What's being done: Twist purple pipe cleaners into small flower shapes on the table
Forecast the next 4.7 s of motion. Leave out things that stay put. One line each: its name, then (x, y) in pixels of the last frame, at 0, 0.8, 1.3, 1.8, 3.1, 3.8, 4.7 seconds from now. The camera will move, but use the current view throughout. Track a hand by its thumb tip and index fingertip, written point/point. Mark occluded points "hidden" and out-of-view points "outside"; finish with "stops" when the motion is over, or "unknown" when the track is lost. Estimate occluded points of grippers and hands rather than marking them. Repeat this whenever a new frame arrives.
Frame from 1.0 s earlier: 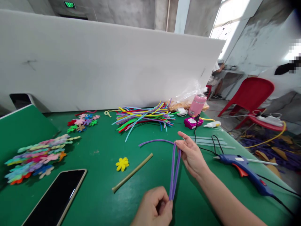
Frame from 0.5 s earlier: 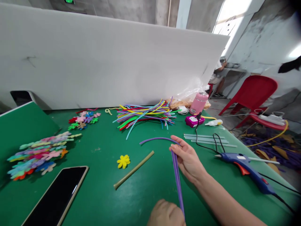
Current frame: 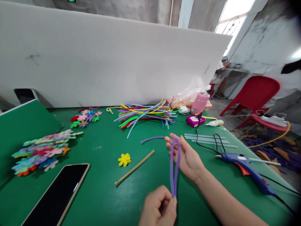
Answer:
folded purple pipe cleaner: (175, 168) (171, 170) (178, 179) (179, 178) (155, 194) (155, 197) (145, 207)
left hand: (175, 195)/(169, 210) (178, 192)/(169, 205) (180, 211)/(170, 221) unknown
right hand: (178, 136)/(172, 136) (172, 146)/(168, 156) (176, 141)/(175, 150) (176, 141)/(174, 148) (160, 168)/(155, 158) (159, 169)/(156, 160) (161, 187)/(153, 185)

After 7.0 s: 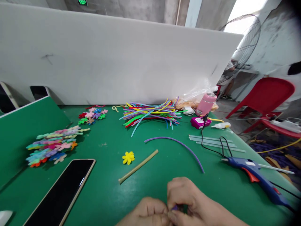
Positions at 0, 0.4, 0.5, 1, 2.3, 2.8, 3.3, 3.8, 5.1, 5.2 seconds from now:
folded purple pipe cleaner: (175, 209) (168, 211) (166, 211) (158, 213) (153, 209) (153, 193) (150, 179) (148, 189) (154, 179) (155, 178)
right hand: (169, 211)/(177, 219) (165, 194)/(171, 202) (163, 190)/(168, 199) (161, 181)/(167, 189) (155, 177)/(158, 182) (157, 175)/(162, 184) (153, 181)/(159, 193) (156, 180)/(160, 187) (159, 172)/(159, 158) (157, 174)/(158, 156)

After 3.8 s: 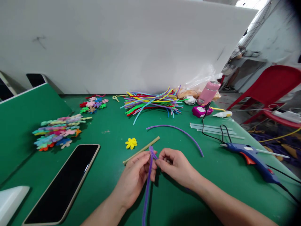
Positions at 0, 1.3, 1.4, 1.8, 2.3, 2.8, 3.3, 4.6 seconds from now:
folded purple pipe cleaner: (150, 168) (156, 160) (156, 159) (156, 163) (154, 163) (155, 164) (157, 169) (154, 166)
left hand: (152, 154)/(156, 157) (160, 149)/(159, 153) (160, 150)/(161, 154) (161, 151)/(162, 155) (159, 151)/(159, 159) (160, 151)/(158, 161) (160, 153)/(159, 161) (158, 152)/(157, 160)
right hand: (157, 161)/(161, 167) (160, 154)/(160, 143) (159, 155)/(159, 141) (158, 159)/(158, 141) (159, 155)/(162, 139) (161, 152)/(164, 138) (161, 151)/(164, 138) (160, 153)/(160, 143)

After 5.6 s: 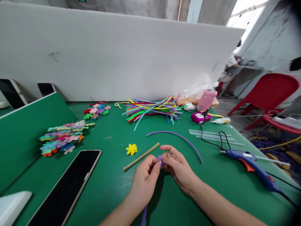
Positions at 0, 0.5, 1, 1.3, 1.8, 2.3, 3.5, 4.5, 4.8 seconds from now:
folded purple pipe cleaner: (160, 162) (154, 170) (154, 170) (156, 171) (159, 165) (157, 172) (160, 172) (156, 177) (158, 181)
left hand: (163, 161)/(160, 170) (160, 158)/(155, 166) (159, 158)/(155, 166) (160, 158)/(156, 167) (161, 164)/(161, 175) (161, 162)/(158, 172) (163, 160)/(161, 166) (169, 169)/(163, 176) (164, 165)/(162, 172)
right hand: (161, 157)/(161, 149) (161, 164)/(158, 148) (161, 164)/(156, 153) (162, 164)/(154, 155) (164, 164)/(160, 148) (164, 163)/(159, 146) (162, 156)/(162, 142) (161, 165)/(158, 146) (160, 161)/(159, 146)

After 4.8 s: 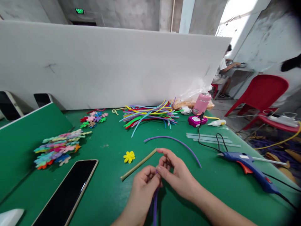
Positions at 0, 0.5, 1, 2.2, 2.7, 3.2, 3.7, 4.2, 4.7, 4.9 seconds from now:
folded purple pipe cleaner: (156, 190) (160, 181) (156, 176) (155, 175) (156, 171) (161, 173) (163, 169) (166, 172) (164, 176) (162, 177)
left hand: (162, 172)/(160, 180) (162, 167)/(164, 173) (157, 165)/(158, 163) (156, 163)/(157, 166) (159, 165)/(160, 167) (164, 175)/(166, 171) (164, 177)/(168, 175) (164, 174)/(167, 179) (166, 175)/(164, 183) (164, 172)/(164, 177)
right hand: (158, 168)/(156, 153) (160, 162)/(160, 149) (154, 173)/(155, 154) (160, 174)/(156, 152) (158, 167)/(158, 151) (162, 166)/(162, 149) (165, 163)/(166, 146) (166, 157)/(165, 145) (163, 159)/(163, 147) (161, 163)/(162, 148)

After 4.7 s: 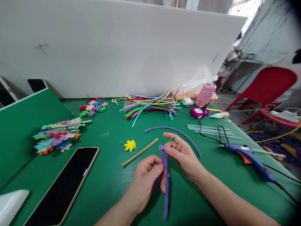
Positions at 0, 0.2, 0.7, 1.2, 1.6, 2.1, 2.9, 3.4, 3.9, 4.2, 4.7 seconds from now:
folded purple pipe cleaner: (165, 163) (163, 164) (160, 163) (162, 166) (160, 168) (158, 164) stops
left hand: (167, 163)/(165, 170) (165, 159)/(165, 165) (163, 157)/(163, 162) (163, 160)/(167, 168) (162, 157)/(162, 161) (157, 153)/(158, 159) (156, 153)/(157, 157) (158, 154)/(162, 152) (157, 153)/(158, 155) (156, 152)/(158, 154) (157, 153)/(160, 152)
right hand: (165, 147)/(164, 136) (162, 151)/(163, 137) (165, 152)/(162, 135) (165, 155)/(161, 139) (160, 153)/(160, 138) (158, 161)/(156, 143) (160, 159)/(157, 141) (159, 158)/(156, 142) (157, 160)/(156, 141) (157, 156)/(155, 144) (157, 160)/(151, 150)

